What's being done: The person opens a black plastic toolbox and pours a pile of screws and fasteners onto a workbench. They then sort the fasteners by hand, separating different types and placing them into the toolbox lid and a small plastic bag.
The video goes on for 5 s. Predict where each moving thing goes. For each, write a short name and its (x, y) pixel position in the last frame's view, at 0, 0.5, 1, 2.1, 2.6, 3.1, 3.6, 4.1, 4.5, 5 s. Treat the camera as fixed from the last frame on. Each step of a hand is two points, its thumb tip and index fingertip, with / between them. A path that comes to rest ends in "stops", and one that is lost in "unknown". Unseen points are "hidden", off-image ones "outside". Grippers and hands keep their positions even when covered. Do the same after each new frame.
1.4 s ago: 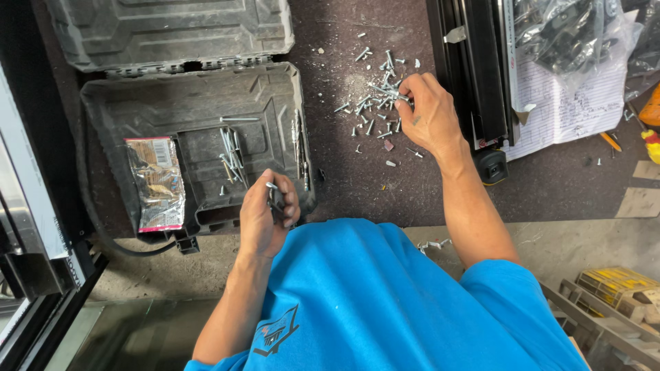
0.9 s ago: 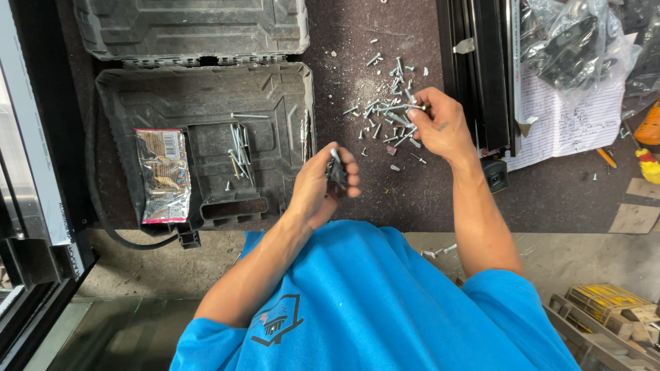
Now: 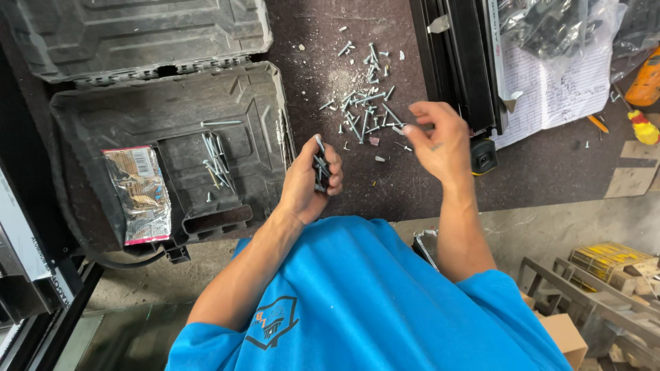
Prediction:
handful of silver screws: (321, 170) (331, 175) (335, 173) (336, 175) (342, 163) (343, 173) (344, 177) (353, 185) (338, 194) (334, 207)
small bunch of silver screws: hidden (363, 119) (363, 119) (387, 118) (395, 128) hidden hidden hidden hidden hidden
left hand: (316, 137)/(329, 159) (327, 145)/(341, 164) (330, 142)/(348, 161) (330, 145)/(345, 163) (335, 135)/(356, 149) (335, 141)/(352, 157) (336, 147)/(352, 161) (344, 155)/(365, 164) (325, 169)/(343, 177) (313, 186)/(333, 188)
right hand: (407, 128)/(413, 106) (393, 129)/(396, 118) (374, 133)/(381, 108) (383, 124)/(384, 108) (395, 127)/(397, 118) (398, 127)/(407, 106) (391, 126)/(391, 120) (380, 183)/(377, 176) (398, 136)/(402, 131) (392, 145)/(391, 141)

